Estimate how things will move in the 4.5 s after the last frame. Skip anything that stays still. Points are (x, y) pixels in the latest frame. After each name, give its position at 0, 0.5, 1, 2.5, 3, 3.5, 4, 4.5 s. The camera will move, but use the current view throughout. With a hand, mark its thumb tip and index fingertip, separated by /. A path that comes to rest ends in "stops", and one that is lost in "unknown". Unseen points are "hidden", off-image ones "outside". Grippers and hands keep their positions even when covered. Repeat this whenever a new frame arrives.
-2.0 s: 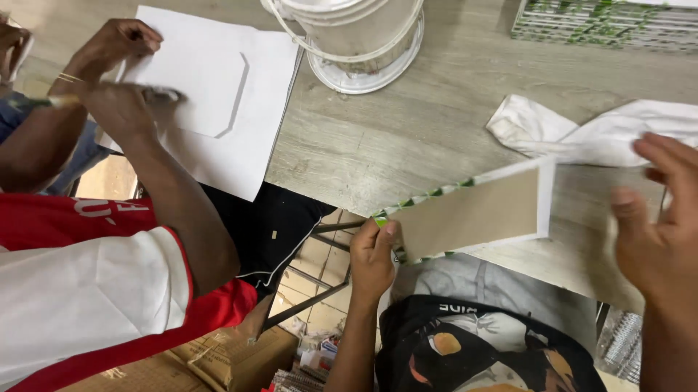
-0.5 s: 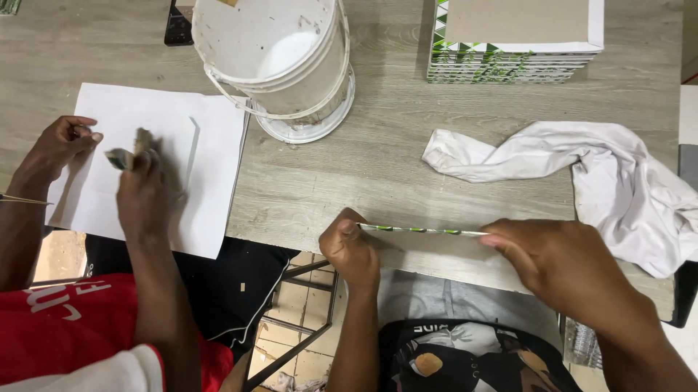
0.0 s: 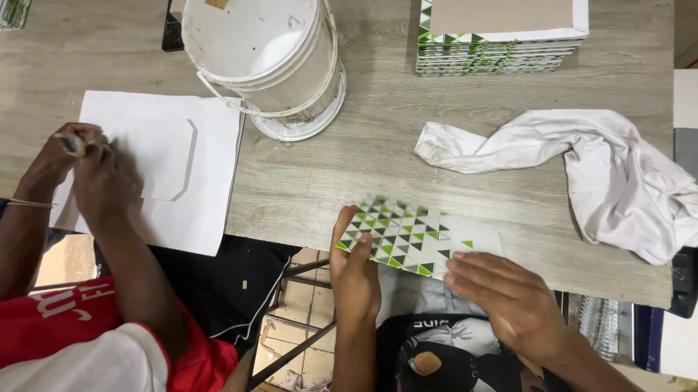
green triangle-patterned cover board: (420, 242) (430, 234) (441, 207) outside outside stops
left hand: (368, 234)/(351, 205) (382, 240)/(372, 212) (381, 217)/(364, 205) (466, 26)/outside outside (512, 7)/outside (551, 27)/outside (548, 35)/outside
right hand: (477, 287)/(450, 281) (469, 236)/(470, 195) (510, 218)/(539, 179) (563, 11)/outside outside unknown

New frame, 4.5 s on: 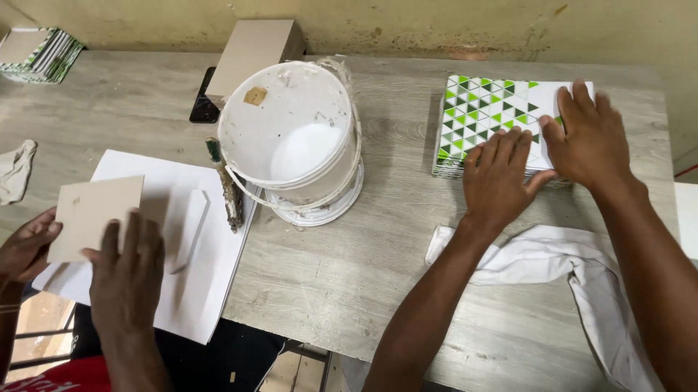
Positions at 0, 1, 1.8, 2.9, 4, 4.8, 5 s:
left hand: (558, 172)/(526, 132) (487, 156)/(459, 122) (475, 153)/(470, 142) (487, 158)/(445, 109) (457, 136)/(441, 111) (453, 100)/(460, 116) (453, 99)/(440, 145)
right hand: (546, 117)/(559, 94) (550, 161)/(603, 115) (553, 162)/(563, 140) (548, 165)/(606, 115) (591, 155)/(594, 119) (591, 140)/(576, 122) (595, 140)/(578, 123)

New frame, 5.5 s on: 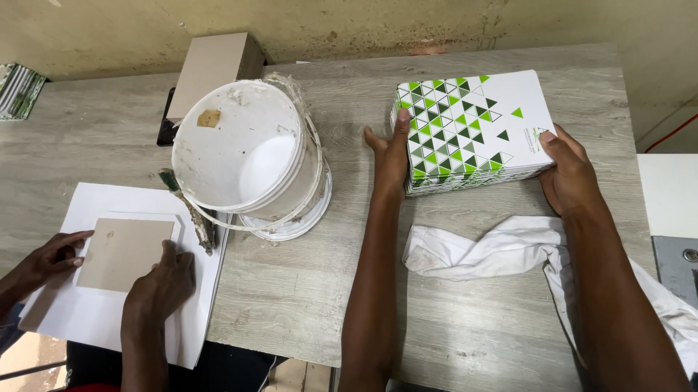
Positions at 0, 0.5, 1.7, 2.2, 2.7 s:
stack of green triangle-patterned covers: (474, 132) (498, 140) (491, 141) (494, 138) (495, 137)
left hand: (400, 112)/(368, 128) (429, 173)/(401, 96) (423, 138)/(399, 101) (443, 155)/(402, 101) (452, 178)/(402, 120)
right hand: (544, 134)/(529, 121) (537, 174)/(556, 122) (545, 153)/(567, 89) (529, 163)/(573, 89) (511, 172)/(527, 159)

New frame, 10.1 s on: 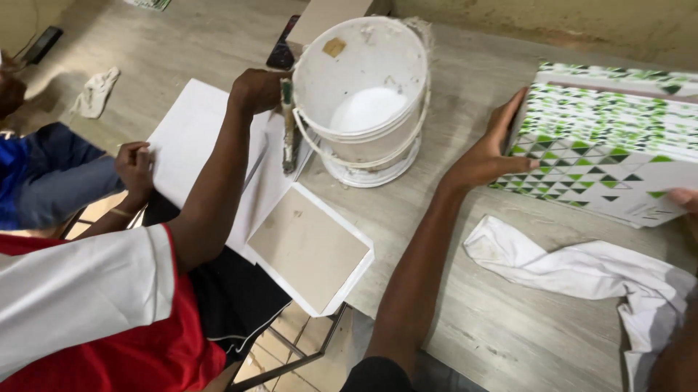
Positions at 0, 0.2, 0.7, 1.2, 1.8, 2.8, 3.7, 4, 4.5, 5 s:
stack of green triangle-patterned covers: (605, 147) (627, 154) (641, 159) (642, 159) (635, 162) (626, 140) (603, 170) stops
grey board with white paper flaps: (310, 248) (310, 248) (310, 248) (310, 248) (310, 248) (310, 248) (310, 248) (310, 248) (312, 252) (452, 344)
left hand: (539, 161)/(524, 87) (541, 169)/(524, 88) (565, 166)/(530, 101) (568, 171)/(535, 96) (562, 185)/(530, 107) (544, 124)/(532, 116) (477, 240)/(472, 218) (372, 344)/(403, 348) (310, 299)/(303, 289) (398, 295)/(424, 299)
right hand: (662, 198)/(645, 185) outside/(696, 150) outside outside (628, 219)/(658, 211) (680, 158)/(669, 154) outside/(697, 348) outside (519, 368)/(510, 359) (477, 351)/(476, 292)

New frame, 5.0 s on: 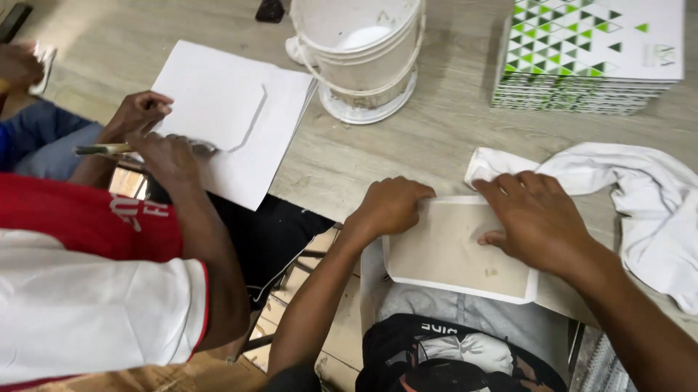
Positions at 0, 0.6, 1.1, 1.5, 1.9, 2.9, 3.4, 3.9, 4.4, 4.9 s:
grey board with white paper flaps: (460, 246) (458, 232) (457, 242) (458, 238) (456, 236) (445, 234) (444, 241) (458, 240) (449, 223) (473, 234)
white cloth: (630, 191) (630, 191) (623, 197) (616, 196) (598, 196) (579, 221) (578, 221) (620, 261) (626, 222) (626, 222)
left hand: (407, 208)/(431, 211) (460, 206)/(487, 188) (467, 225)/(486, 217) (455, 224)/(474, 216) (450, 210)/(450, 187) (422, 209)/(435, 197) (419, 209)/(432, 196) (409, 263)/(401, 242) (428, 242)/(422, 222) (432, 202)/(451, 205)
right hand: (484, 244)/(479, 192) (497, 227)/(505, 210) (505, 220)/(499, 219) (492, 214)/(484, 219) (477, 205)/(471, 213) (516, 235)/(514, 238) (476, 218)/(475, 222) (556, 187)/(553, 189) (493, 252)/(497, 228) (582, 251)/(584, 237)

